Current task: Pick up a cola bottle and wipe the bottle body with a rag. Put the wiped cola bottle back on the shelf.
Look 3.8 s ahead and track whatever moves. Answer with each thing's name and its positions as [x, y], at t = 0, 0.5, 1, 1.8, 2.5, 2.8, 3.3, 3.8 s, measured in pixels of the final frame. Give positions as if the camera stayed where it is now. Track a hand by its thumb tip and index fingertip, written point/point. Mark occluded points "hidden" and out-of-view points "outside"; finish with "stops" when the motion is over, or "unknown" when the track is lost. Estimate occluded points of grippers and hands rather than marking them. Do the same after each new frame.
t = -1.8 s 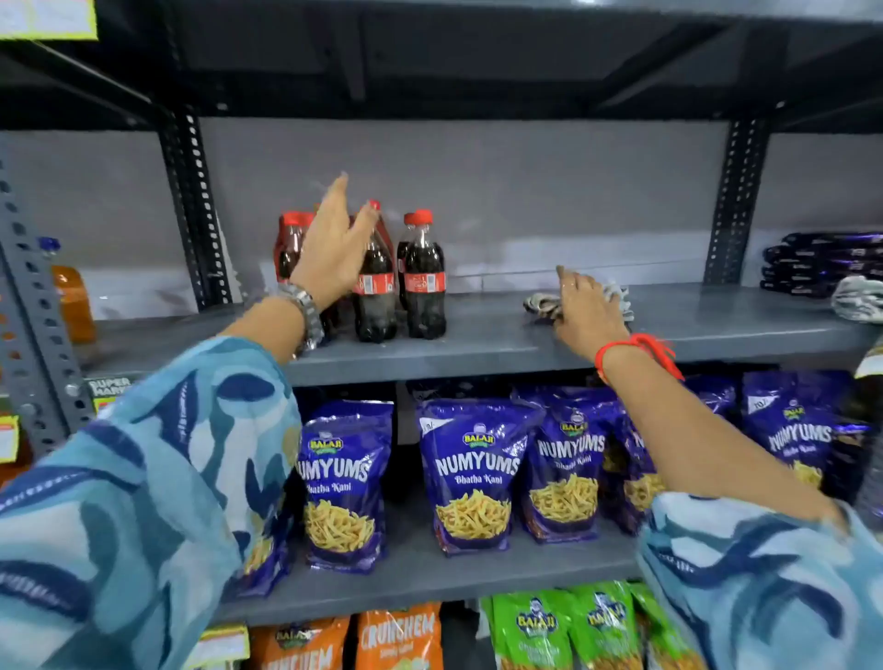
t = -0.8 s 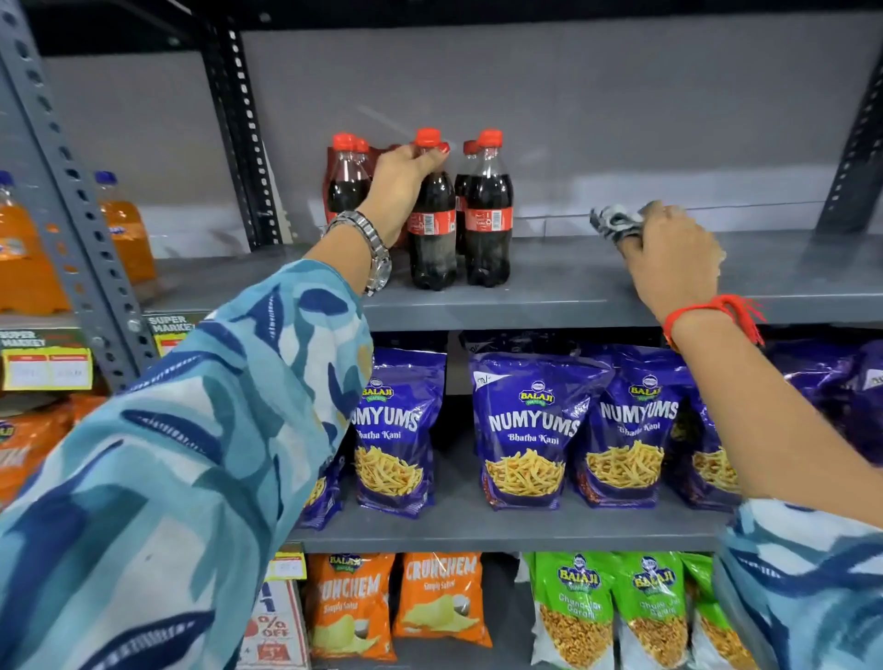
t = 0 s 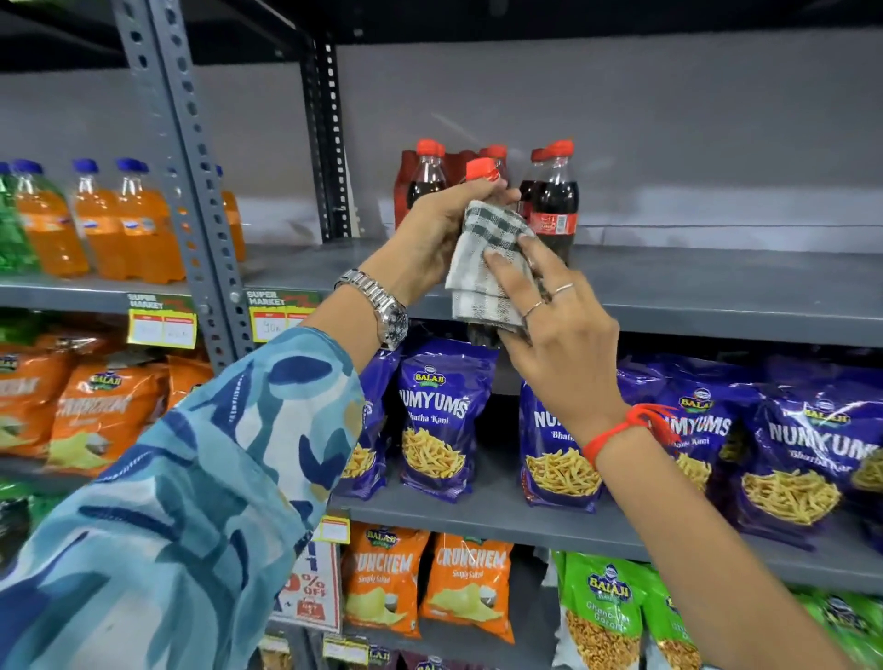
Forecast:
small cola bottle with red cap: [483, 260] [471, 305] [441, 310] [427, 313] [448, 317] [460, 309] [492, 212] [505, 219]
checked grey and white rag: [488, 267] [467, 317] [454, 353] [458, 423] [463, 418] [466, 352] [505, 376] [511, 359]
left hand: [500, 189]/[511, 195] [482, 240]/[493, 244] [447, 239]/[473, 246] [432, 232]/[470, 239] [455, 244]/[481, 243] [469, 240]/[495, 241] [504, 146]/[513, 149] [531, 162]/[525, 165]
right hand: [505, 315]/[489, 256] [514, 328]/[462, 302] [503, 366]/[444, 341] [485, 399]/[442, 390] [475, 447]/[432, 433] [505, 374]/[448, 354] [559, 375]/[491, 368] [565, 357]/[500, 349]

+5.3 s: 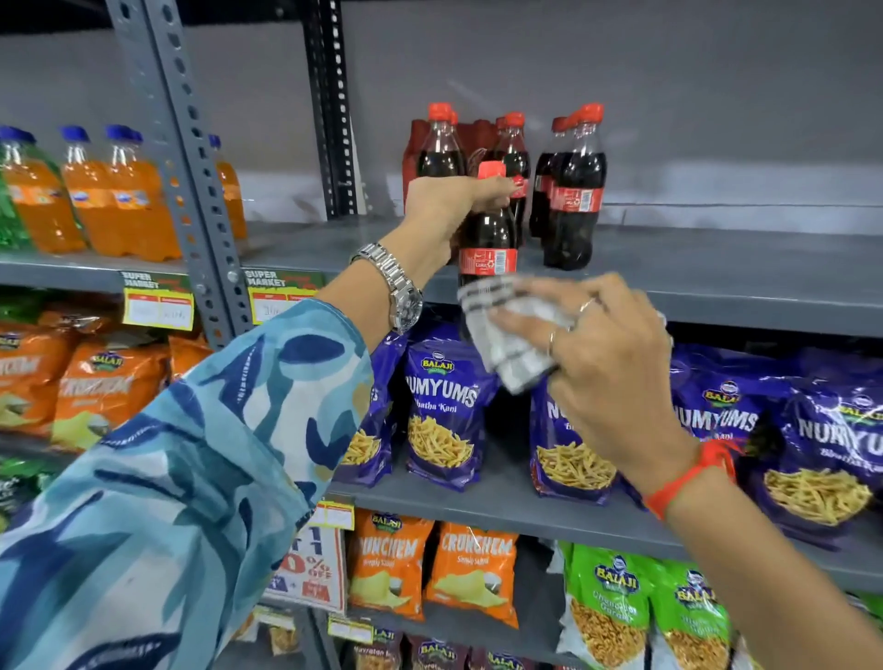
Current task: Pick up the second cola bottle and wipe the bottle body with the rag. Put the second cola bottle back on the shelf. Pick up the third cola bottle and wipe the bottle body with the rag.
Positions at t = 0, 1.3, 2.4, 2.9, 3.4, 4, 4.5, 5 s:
small cola bottle with red cap: [488, 258] [520, 193] [522, 185] stops
small cola bottle with red cap: [575, 195] [575, 195] [586, 193] [585, 192] [567, 207] [498, 270] [483, 304] [491, 311]
checked grey and white rag: [513, 329] [505, 318] [569, 289] [646, 223] [591, 221] [512, 311] [502, 338] [485, 391]
left hand: [521, 189]/[501, 195] [553, 120]/[527, 126] [631, 125]/[610, 132] [643, 131]/[602, 131] [601, 113]/[568, 139] [534, 191]/[504, 213] [530, 234]/[485, 256] [511, 230]/[505, 239]
right hand: [557, 331]/[500, 306] [553, 317]/[497, 304] [622, 287]/[557, 270] [710, 267]/[651, 194] [658, 246]/[595, 190] [569, 316]/[505, 285] [499, 356]/[463, 351] [504, 402]/[452, 391]

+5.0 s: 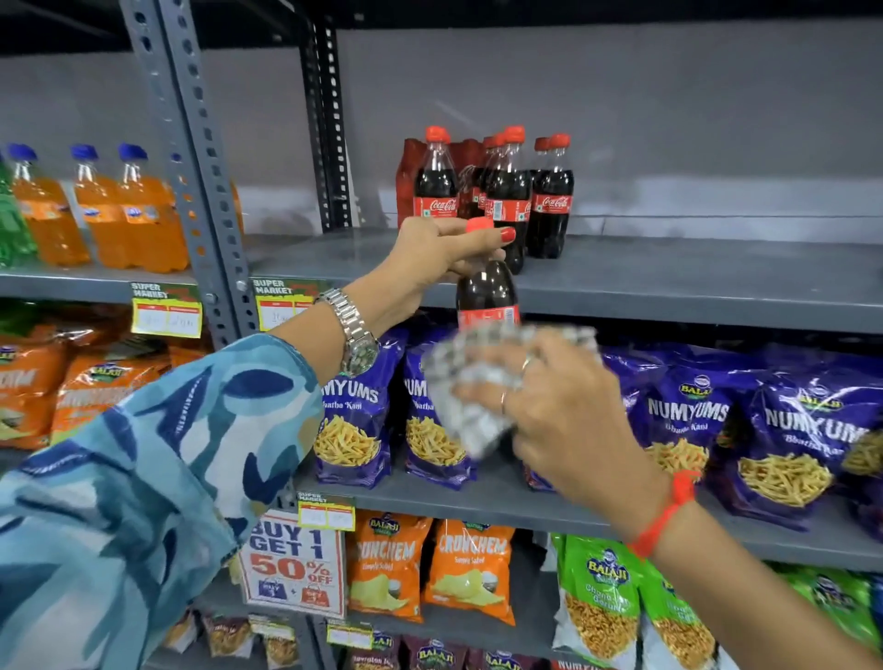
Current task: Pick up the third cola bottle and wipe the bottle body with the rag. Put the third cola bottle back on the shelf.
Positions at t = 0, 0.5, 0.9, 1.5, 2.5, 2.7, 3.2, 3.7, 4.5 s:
small cola bottle with red cap: [487, 311] [477, 302] [500, 286] [572, 182] [578, 209] [574, 210] [575, 210] [577, 211] [586, 203]
checked grey and white rag: [486, 380] [481, 473] [500, 398] [551, 341] [577, 266] [577, 263] [577, 261] [634, 230] [648, 259]
left hand: [503, 239]/[498, 247] [496, 215]/[510, 219] [512, 198]/[537, 198] [587, 89]/[613, 92] [586, 135]/[602, 131] [579, 137]/[597, 129] [575, 143]/[583, 126] [580, 137]/[589, 128] [568, 152]/[556, 79]
right hand: [502, 389]/[456, 382] [517, 445]/[470, 445] [550, 400]/[492, 382] [613, 350]/[541, 324] [625, 271]/[569, 254] [627, 265]/[569, 251] [625, 273]/[575, 245] [683, 245]/[630, 221] [650, 267]/[628, 249]

